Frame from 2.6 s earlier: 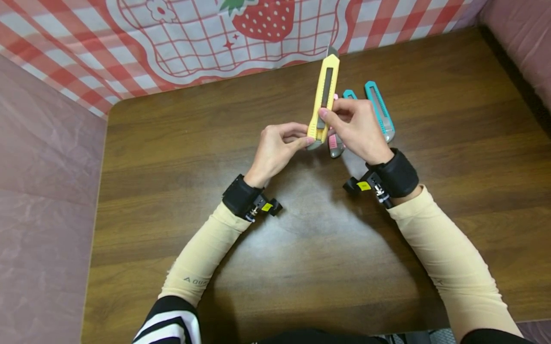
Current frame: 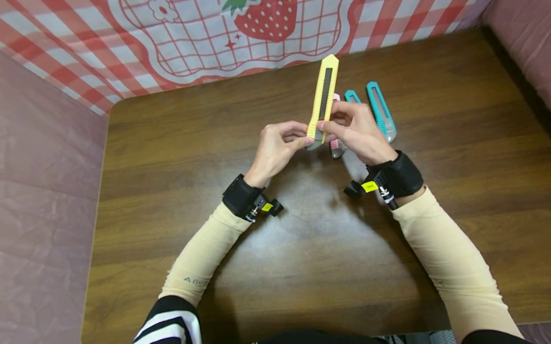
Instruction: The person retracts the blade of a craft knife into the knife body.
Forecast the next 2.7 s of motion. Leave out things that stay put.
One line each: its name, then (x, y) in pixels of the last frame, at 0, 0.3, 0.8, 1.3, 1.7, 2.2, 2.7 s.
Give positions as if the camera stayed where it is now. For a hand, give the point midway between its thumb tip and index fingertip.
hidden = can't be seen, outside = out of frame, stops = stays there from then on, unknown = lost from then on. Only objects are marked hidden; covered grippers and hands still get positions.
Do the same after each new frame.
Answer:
yellow craft knife: (323, 101) (322, 98) (318, 105) (312, 105) (304, 113) (301, 126) (302, 129)
left hand: (317, 136) (316, 134) (316, 138) (310, 129) (305, 131) (301, 137) (301, 140)
right hand: (322, 120) (322, 120) (322, 121) (315, 119) (309, 123) (306, 134) (309, 137)

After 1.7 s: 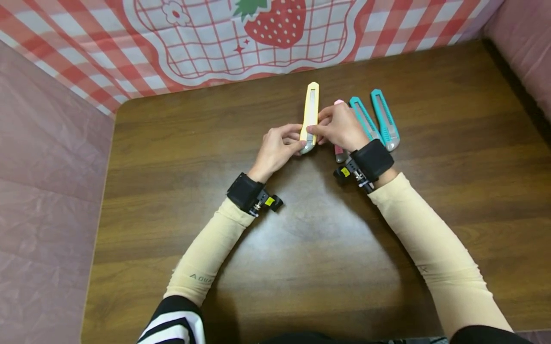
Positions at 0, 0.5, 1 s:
yellow craft knife: (310, 118) (307, 130) (308, 133)
right hand: (314, 127) (311, 138) (314, 141)

